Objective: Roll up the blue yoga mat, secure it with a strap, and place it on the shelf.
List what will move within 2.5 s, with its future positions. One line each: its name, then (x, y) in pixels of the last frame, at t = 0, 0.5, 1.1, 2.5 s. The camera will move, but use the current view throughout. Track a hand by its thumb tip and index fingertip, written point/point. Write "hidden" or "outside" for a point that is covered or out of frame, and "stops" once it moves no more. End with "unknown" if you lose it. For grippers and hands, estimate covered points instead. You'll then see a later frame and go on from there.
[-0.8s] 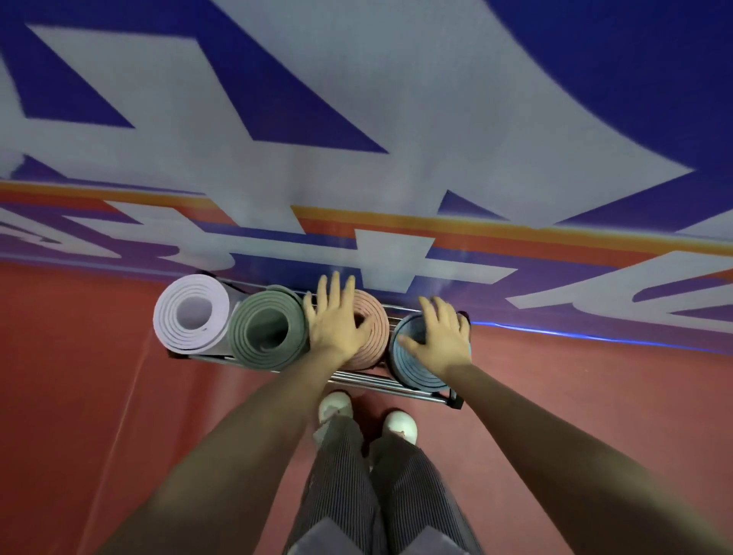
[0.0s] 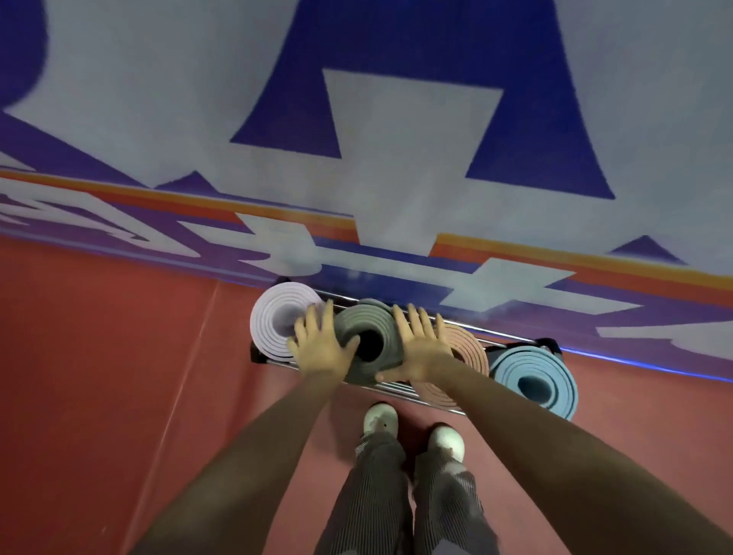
green rolled yoga mat: (369, 341) (369, 324) (366, 328) (377, 329)
peach rolled yoga mat: (450, 364) (450, 364) (450, 364) (454, 346)
left hand: (357, 337)/(329, 300) (355, 312)/(338, 284) (338, 313)/(310, 319) (352, 327)/(303, 312)
right hand: (373, 372)/(395, 302) (367, 356)/(395, 300) (355, 363)/(377, 296) (407, 344)/(446, 304)

